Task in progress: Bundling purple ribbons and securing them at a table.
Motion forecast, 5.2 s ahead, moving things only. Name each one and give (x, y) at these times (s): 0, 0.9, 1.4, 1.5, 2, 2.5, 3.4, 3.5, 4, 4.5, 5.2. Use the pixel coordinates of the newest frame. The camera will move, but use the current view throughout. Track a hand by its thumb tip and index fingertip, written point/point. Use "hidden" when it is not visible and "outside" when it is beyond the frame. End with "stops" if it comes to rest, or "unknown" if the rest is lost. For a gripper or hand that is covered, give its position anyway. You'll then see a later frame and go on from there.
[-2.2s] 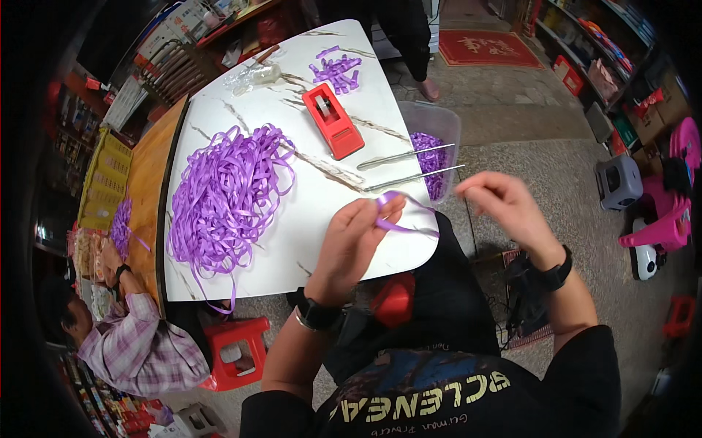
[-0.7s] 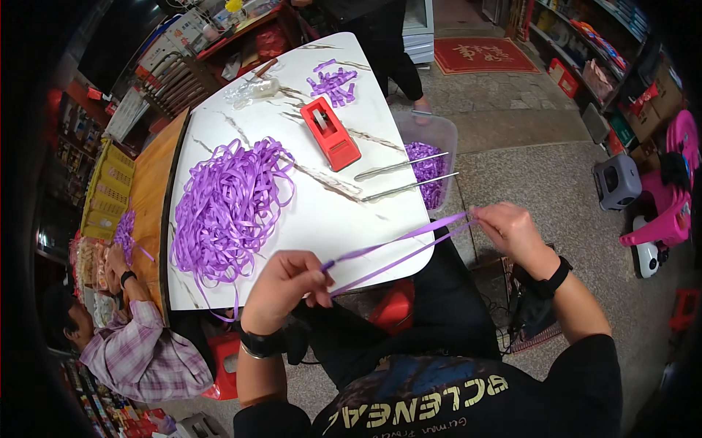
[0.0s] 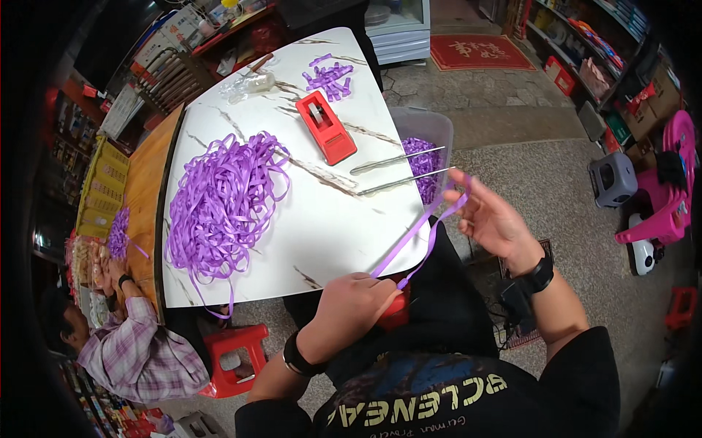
purple ribbon loop: (420, 232) (431, 218) (431, 232) (431, 232) (435, 242) (428, 270) (427, 251) (426, 253) (413, 287) (417, 289) (416, 280)
left hand: (392, 298)/(385, 295) (381, 276)/(377, 269) (409, 316)/(384, 319) (410, 316)/(385, 318) (409, 314)/(411, 312) (407, 298)/(398, 302) (396, 278)/(393, 283) (397, 280)/(394, 285) (400, 297)/(396, 299) (392, 296)/(392, 295) (402, 288)/(398, 289)
right hand: (475, 182)/(454, 176) (489, 171)/(476, 172) (477, 166)/(464, 170) (476, 167)/(463, 171) (477, 175)/(454, 181) (434, 253)/(422, 255) (444, 235)/(435, 238) (446, 236)/(434, 241) (427, 243)/(416, 259) (420, 285)/(429, 296) (429, 261)/(428, 296)

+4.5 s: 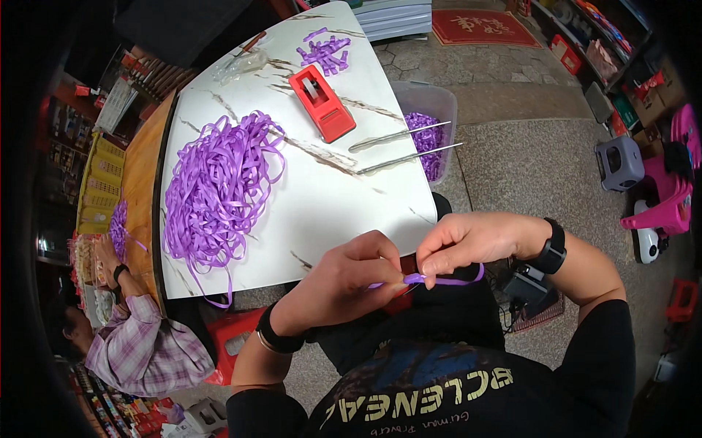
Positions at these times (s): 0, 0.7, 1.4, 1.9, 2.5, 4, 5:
purple ribbon loop: (422, 279) (421, 269) (425, 273) (425, 278) (430, 264) (452, 123) (421, 148)
left hand: (395, 287)/(395, 286) (405, 277)/(401, 279) (400, 282)/(403, 279) (400, 284)/(405, 279) (416, 273)/(408, 282) (414, 113)/(412, 113) (420, 135)/(412, 132)
right hand: (425, 274)/(434, 286) (435, 249)/(433, 286) (433, 253)/(442, 288) (440, 270)/(445, 290) (448, 260)/(441, 267) (455, 138)/(452, 140) (428, 159)/(423, 160)

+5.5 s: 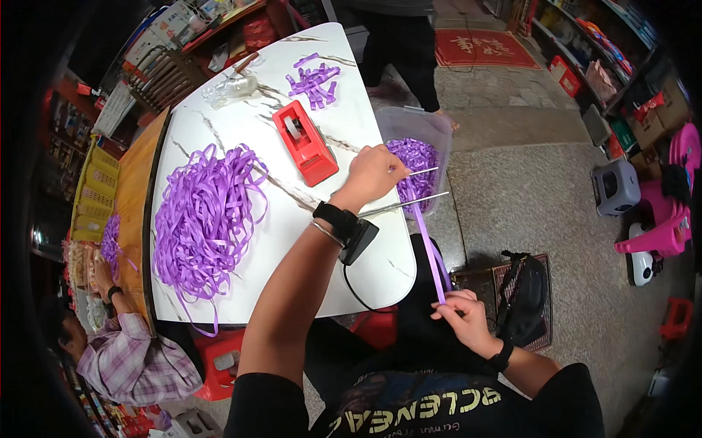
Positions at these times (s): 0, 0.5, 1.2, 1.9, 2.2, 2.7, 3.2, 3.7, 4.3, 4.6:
purple ribbon loop: (427, 241) (433, 255) (430, 261) (428, 265) (427, 265) (427, 265) (439, 264) (397, 127) (398, 160) (410, 202)
right hand: (442, 308)/(439, 310) (451, 337)/(448, 335) (445, 349)/(436, 346) (444, 358)/(434, 352) (440, 357)/(431, 351) (442, 359)/(434, 351) (468, 366)/(457, 357) (386, 43)/(372, 55) (387, 106)/(378, 112) (403, 183)/(407, 187)

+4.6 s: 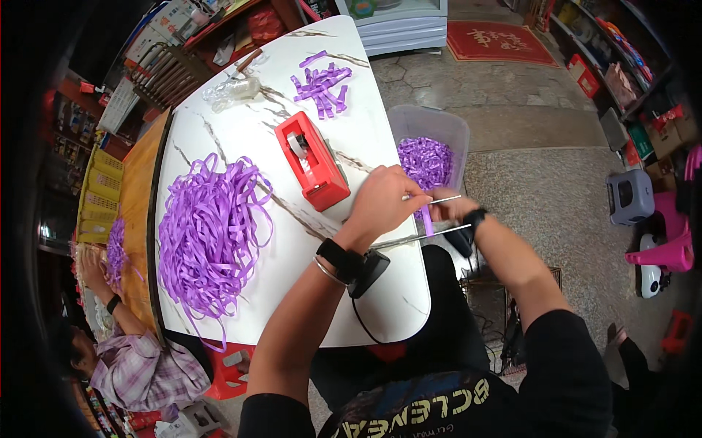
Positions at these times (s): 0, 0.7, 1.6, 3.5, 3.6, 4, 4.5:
purple ribbon loop: (427, 219) (436, 260) (427, 205) (430, 218) (431, 218) (429, 222) (432, 240)
left hand: (424, 200)/(418, 194) (427, 199)/(418, 196) (424, 193)/(418, 191) (406, 233)/(438, 246) (408, 231)/(443, 247) (409, 234)/(432, 245) (422, 241)/(428, 250)
right hand: (420, 193)/(423, 199) (452, 325)/(443, 316) (432, 156)/(424, 163) (434, 234)/(433, 244) (433, 234)/(432, 244) (437, 244)/(443, 255) (309, 162)/(324, 165)

